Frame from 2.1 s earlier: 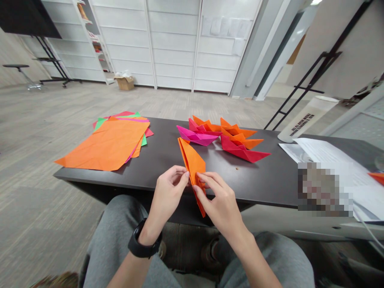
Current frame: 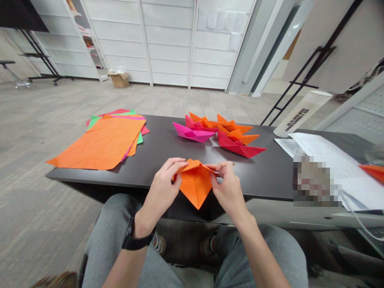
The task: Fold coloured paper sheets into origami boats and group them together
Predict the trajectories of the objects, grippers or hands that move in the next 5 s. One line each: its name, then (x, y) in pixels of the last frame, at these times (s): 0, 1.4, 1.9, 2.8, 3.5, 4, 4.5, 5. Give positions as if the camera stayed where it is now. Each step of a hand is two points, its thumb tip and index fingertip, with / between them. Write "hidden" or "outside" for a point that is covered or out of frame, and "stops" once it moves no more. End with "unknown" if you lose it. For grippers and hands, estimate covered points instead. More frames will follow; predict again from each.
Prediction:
orange origami boat: (196, 182) (194, 175) (196, 176) (195, 180) (196, 184) (197, 180) (200, 184) (186, 161)
left hand: (176, 174)/(189, 167) (184, 196)/(201, 193) (188, 185)/(196, 182) (180, 184)/(184, 178) (181, 175)/(190, 175) (190, 187)/(199, 178) (186, 195)/(196, 180) (184, 169)/(177, 157)
right hand: (214, 173)/(211, 168) (206, 190)/(192, 176) (206, 185)/(195, 178) (202, 188)/(193, 185) (207, 178)/(198, 173) (196, 193)/(190, 172) (219, 187)/(213, 177) (196, 189)/(194, 165)

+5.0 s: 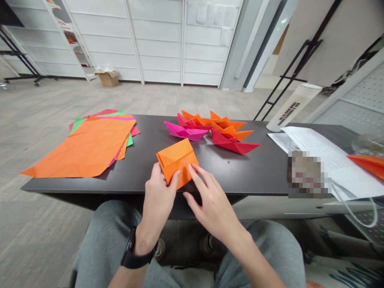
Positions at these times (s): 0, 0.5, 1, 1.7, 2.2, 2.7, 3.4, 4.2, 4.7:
orange origami boat: (178, 162) (177, 173) (179, 177) (185, 172) (186, 171) (186, 171) (186, 170) (186, 182) (185, 184)
left hand: (177, 171)/(169, 158) (174, 185)/(171, 170) (172, 208)/(181, 192) (173, 177)/(176, 174) (175, 176)/(181, 176) (187, 194)/(189, 178) (165, 190)/(175, 178) (167, 184)/(173, 188) (171, 174)/(176, 175)
right hand: (190, 191)/(187, 167) (181, 197)/(181, 182) (193, 193)/(188, 182) (200, 180)/(195, 179) (199, 180)/(191, 175) (198, 180)/(191, 175) (207, 192)/(195, 178) (193, 194)/(190, 185) (196, 191)/(184, 190)

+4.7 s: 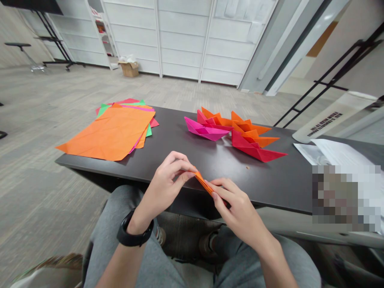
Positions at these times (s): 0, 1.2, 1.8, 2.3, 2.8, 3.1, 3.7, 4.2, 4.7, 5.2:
orange origami boat: (205, 183) (207, 172) (207, 178) (215, 190) (209, 187) (209, 185) (208, 183) (207, 183) (208, 180) (208, 172)
left hand: (193, 171)/(197, 173) (208, 175)/(204, 172) (197, 176)/(194, 168) (202, 177)/(206, 178) (199, 174)/(207, 176) (195, 175)/(209, 174) (194, 184)/(209, 183) (196, 201)/(213, 186) (194, 212)/(211, 194) (196, 208)/(209, 187)
right hand: (214, 192)/(201, 189) (210, 183)/(202, 181) (218, 181)/(215, 175) (225, 181)/(224, 171) (225, 181)/(213, 172) (225, 185)/(209, 171) (223, 188)/(207, 172) (217, 198)/(206, 176) (206, 205)/(200, 180) (211, 191)/(205, 171)

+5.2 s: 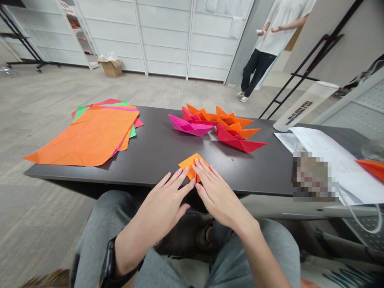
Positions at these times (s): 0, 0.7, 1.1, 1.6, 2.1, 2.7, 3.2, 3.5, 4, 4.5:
orange origami boat: (194, 167) (196, 167) (196, 168) (195, 167) (197, 170) (198, 173) (204, 156) (206, 163) (203, 164) (205, 168)
left hand: (184, 205)/(196, 182) (183, 203)/(194, 181) (187, 201)/(196, 181) (187, 197)/(198, 180) (187, 184)/(192, 174) (189, 177)/(189, 169) (199, 156)/(194, 145) (200, 161)/(199, 152) (197, 161)/(198, 150) (194, 154)/(198, 155)
right hand: (198, 186)/(191, 167) (198, 192)/(193, 171) (207, 190)/(200, 172) (199, 192)/(191, 173) (206, 188)/(197, 181) (207, 177)/(203, 166) (214, 150)/(206, 151) (218, 153)/(208, 159) (214, 157)/(209, 159) (215, 160)/(213, 161)

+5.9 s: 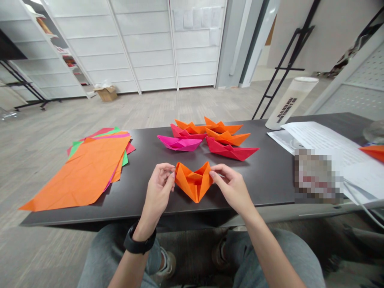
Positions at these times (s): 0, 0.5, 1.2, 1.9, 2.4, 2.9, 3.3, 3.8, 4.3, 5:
orange origami boat: (195, 182) (197, 174) (194, 172) (194, 176) (190, 169) (190, 164) (181, 160) (178, 161) (180, 156) (178, 157)
left hand: (176, 173)/(173, 170) (181, 177)/(178, 174) (178, 175)/(164, 169) (184, 177)/(179, 173) (173, 168)/(171, 166) (171, 167)/(163, 158) (169, 166)/(151, 146) (168, 168)/(153, 150) (168, 169)/(157, 150) (169, 171)/(159, 153)
right hand: (209, 171)/(208, 173) (217, 166)/(218, 170) (211, 171)/(220, 174) (202, 181)/(207, 177) (209, 169)/(208, 168) (210, 168)/(213, 154) (200, 163)/(199, 154) (198, 164)/(196, 157) (196, 164)/(193, 148) (199, 160)/(202, 159)

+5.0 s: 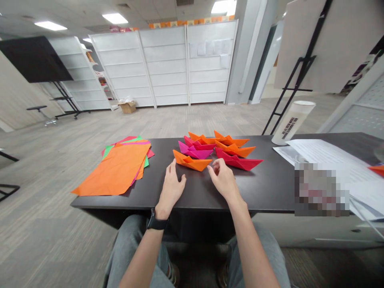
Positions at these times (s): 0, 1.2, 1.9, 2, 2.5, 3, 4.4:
orange origami boat: (193, 162) (193, 162) (193, 162) (193, 162) (193, 162) (182, 165) (188, 154)
flat orange paper sheet: (116, 170) (109, 173) (167, 226) (166, 237) (160, 238) (142, 273) (129, 282)
left hand: (183, 174)/(175, 158) (119, 196)/(116, 187) (186, 284)/(197, 286) outside outside outside outside
right hand: (209, 167)/(211, 166) (197, 240)/(198, 258) (213, 232)/(220, 212) (213, 229)/(213, 211) (199, 223)/(186, 216) (194, 179)/(186, 172) (182, 155)/(184, 149)

